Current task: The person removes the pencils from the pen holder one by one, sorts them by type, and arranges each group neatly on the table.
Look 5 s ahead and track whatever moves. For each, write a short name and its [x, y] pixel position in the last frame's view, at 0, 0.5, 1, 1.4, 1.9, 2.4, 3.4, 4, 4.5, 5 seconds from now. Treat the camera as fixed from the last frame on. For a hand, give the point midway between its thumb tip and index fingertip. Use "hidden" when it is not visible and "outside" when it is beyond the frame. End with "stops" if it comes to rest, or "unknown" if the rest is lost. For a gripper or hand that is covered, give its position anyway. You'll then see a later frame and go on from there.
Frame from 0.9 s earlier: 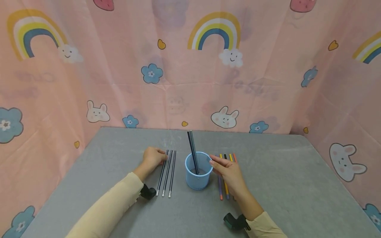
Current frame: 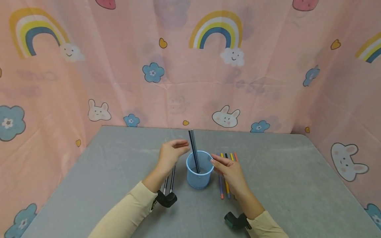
black striped pencil: [193, 153] [194, 153] [193, 152] [190, 146] [181, 137] [170, 144] [160, 164] [157, 170] stops
left hand: [195, 144] [199, 143] [197, 142] [193, 135] [184, 125] [175, 131] [170, 149] [167, 156] [167, 158] [173, 149]

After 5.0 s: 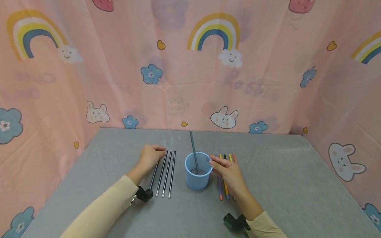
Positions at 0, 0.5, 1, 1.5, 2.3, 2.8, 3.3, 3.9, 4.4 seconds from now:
teal green pencil: [194, 154] [194, 154] [194, 154] [195, 154] [186, 142] [175, 134] [161, 148] [154, 162] [151, 167]
left hand: [171, 151] [189, 148] [199, 145] [200, 145] [189, 130] [178, 122] [167, 132] [165, 145] [162, 152]

